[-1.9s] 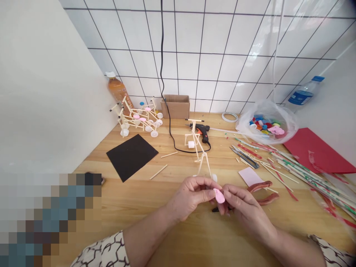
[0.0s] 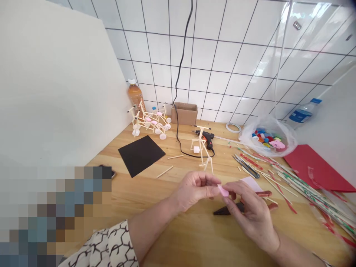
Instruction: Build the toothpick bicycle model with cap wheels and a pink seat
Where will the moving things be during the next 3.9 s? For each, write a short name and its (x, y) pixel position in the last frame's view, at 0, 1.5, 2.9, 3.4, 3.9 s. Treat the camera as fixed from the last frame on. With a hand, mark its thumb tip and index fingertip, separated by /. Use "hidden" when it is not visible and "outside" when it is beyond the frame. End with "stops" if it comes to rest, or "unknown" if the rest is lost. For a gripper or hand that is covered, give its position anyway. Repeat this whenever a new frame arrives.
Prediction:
pink foam seat: (224, 191) (211, 156) stops
left hand: (222, 189)/(221, 184) (208, 161)/(212, 160) stops
right hand: (227, 197)/(223, 191) (213, 162)/(210, 158) (212, 165)/(208, 158) stops

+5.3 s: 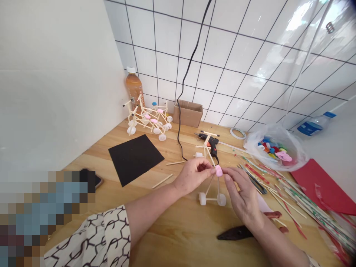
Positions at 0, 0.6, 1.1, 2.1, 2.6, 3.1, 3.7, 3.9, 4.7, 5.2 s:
left hand: (218, 170)/(213, 172) (219, 170)/(212, 173) (212, 174)/(220, 169) (211, 168)/(219, 162) (219, 170)/(224, 170) (222, 171)/(223, 174) (220, 168)/(222, 170) (219, 168)/(221, 169) (219, 169)/(220, 170) (214, 171)/(217, 165)
right hand: (226, 177)/(220, 172) (225, 177)/(219, 173) (226, 176)/(218, 170) (228, 176)/(221, 172) (217, 183)/(217, 189) (217, 182)/(217, 190) (217, 182)/(217, 189) (218, 181)/(217, 180) (217, 177)/(219, 176) (219, 179)/(219, 170)

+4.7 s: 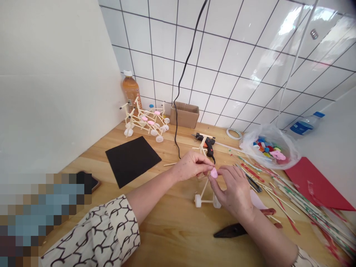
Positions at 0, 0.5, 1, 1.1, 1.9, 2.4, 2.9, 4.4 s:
left hand: (214, 168)/(216, 169) (210, 170)/(213, 165) (208, 182)/(212, 167) (209, 183)/(214, 168) (207, 189)/(213, 170) (206, 191)/(212, 171) (205, 186)/(210, 174) (206, 184)/(215, 173)
right hand: (213, 176)/(214, 176) (214, 178)/(215, 169) (221, 179)/(213, 172) (221, 179)/(212, 172) (220, 181)/(212, 171) (219, 183)/(212, 171) (221, 179)/(215, 170) (222, 180)/(214, 176)

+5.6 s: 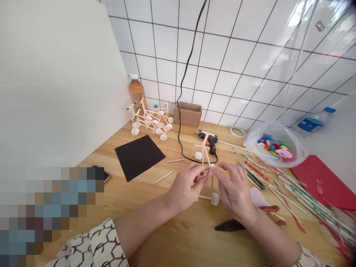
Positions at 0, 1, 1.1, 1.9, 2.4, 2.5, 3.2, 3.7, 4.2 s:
right hand: (222, 180)/(210, 168) (222, 172)/(213, 168) (221, 173)/(212, 168) (221, 172)/(213, 169) (223, 173)/(216, 172) (221, 175)/(215, 172) (215, 175)/(213, 172) stops

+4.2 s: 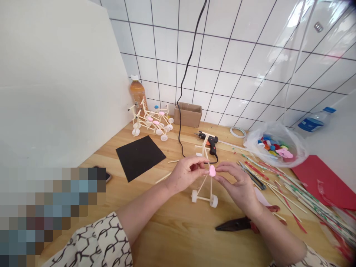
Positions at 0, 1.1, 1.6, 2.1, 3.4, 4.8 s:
left hand: (209, 172)/(211, 164) (197, 158)/(200, 153) (205, 165)/(209, 163) (204, 175)/(206, 174) (215, 170)/(214, 175) (214, 171)/(213, 175)
right hand: (215, 175)/(214, 172) (215, 178)/(215, 183) (219, 174)/(216, 178) (220, 172)/(215, 174) (216, 172)/(214, 173) (216, 169)/(211, 174)

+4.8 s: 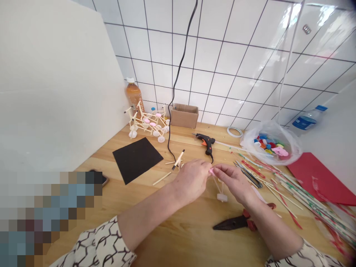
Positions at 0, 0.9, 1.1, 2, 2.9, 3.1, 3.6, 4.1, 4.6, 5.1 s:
pink foam seat: (212, 171) (214, 173) (214, 175) (210, 171) (212, 171) (215, 168) (181, 139) (140, 129) (139, 127) (137, 129)
toothpick bicycle model with white cap wheels: (199, 174) (199, 178) (199, 179) (197, 176) (196, 175) (199, 172) (166, 147) (129, 136) (130, 134) (127, 135)
black square sheet: (137, 159) (137, 159) (137, 159) (137, 159) (136, 156) (134, 157) (147, 172) (153, 175) stops
left hand: (210, 171)/(210, 175) (211, 172)/(211, 174) (211, 172)/(212, 172) (197, 183)/(200, 184) (153, 162)/(149, 159) (149, 161)/(148, 161) (169, 174)/(167, 175) (170, 183)/(174, 179) (173, 186)/(176, 178) (173, 183)/(175, 178)
right hand: (212, 169)/(208, 174) (214, 179)/(211, 176) (215, 178)/(212, 178) (212, 175)/(209, 177) (214, 174)/(214, 177) (217, 172)/(217, 175) (186, 143)/(186, 148) (144, 134)/(145, 129) (142, 132)/(144, 128) (145, 135)/(146, 130)

